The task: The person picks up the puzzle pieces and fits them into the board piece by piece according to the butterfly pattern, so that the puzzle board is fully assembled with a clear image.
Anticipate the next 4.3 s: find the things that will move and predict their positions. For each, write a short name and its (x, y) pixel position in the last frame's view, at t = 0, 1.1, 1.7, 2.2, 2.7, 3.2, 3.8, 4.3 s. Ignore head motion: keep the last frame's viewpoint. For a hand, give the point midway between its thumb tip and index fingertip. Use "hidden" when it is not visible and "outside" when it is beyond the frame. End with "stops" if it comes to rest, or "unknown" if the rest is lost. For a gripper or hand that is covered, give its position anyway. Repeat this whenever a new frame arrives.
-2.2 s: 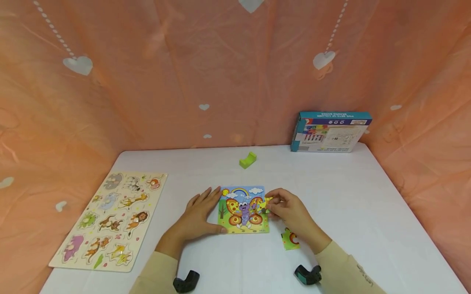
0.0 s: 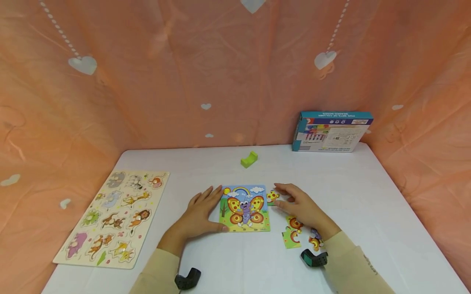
yellow wing and tree puzzle piece: (273, 197) (271, 200) (249, 208) (234, 205) (231, 205) stops
right hand: (272, 192) (270, 200) (247, 207) (234, 204) (233, 200) (228, 214) (225, 221) (225, 219)

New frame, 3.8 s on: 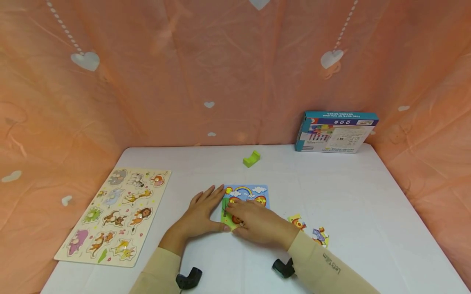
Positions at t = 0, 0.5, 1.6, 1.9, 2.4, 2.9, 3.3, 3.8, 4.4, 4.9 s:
purple butterfly body puzzle piece: (321, 236) (321, 236) (321, 236) (321, 236) (321, 236) (320, 239) (317, 235) (319, 233) (297, 219) (259, 220)
right hand: (226, 220) (226, 219) (289, 191) (308, 193) (308, 219) (316, 239) (310, 235) (313, 233) (300, 214) (267, 219)

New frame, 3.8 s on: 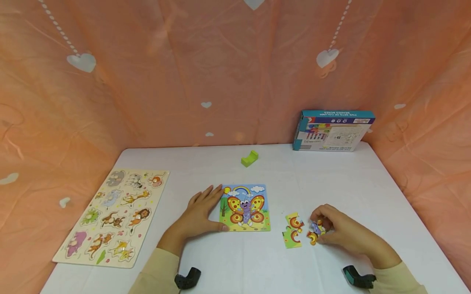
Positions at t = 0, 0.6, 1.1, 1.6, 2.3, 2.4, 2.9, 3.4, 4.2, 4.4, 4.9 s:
purple butterfly body puzzle piece: (316, 231) (294, 218) (257, 220) (247, 219) stops
right hand: (311, 232) (298, 213) (265, 219) (248, 219) (240, 236) (240, 236) (246, 223) (295, 195) (291, 222) (293, 224) (293, 217)

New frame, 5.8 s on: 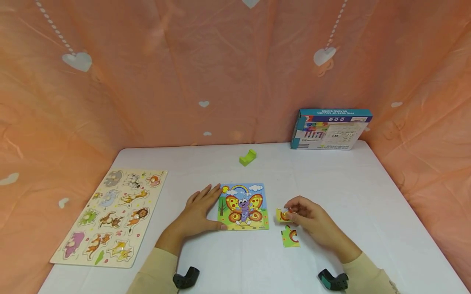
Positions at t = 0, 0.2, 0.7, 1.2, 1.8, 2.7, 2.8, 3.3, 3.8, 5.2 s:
orange lower wing puzzle piece: (284, 216) (280, 218) (274, 218) (258, 215) stops
green corner puzzle piece: (290, 237) (290, 237) (290, 237) (290, 237) (290, 237) (290, 237) (290, 237) (290, 237) (290, 237) (286, 227)
right hand: (284, 212) (279, 211) (272, 210) (257, 208) (255, 219) (252, 234) (252, 235) (250, 231) (276, 209) (274, 228)

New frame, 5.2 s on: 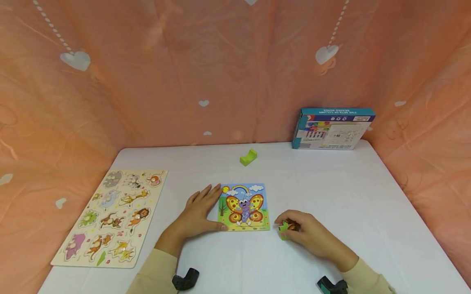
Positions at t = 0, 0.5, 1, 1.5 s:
green corner puzzle piece: (287, 230) (278, 236) (266, 237) (251, 225)
right hand: (275, 229) (266, 226) (259, 226) (245, 217)

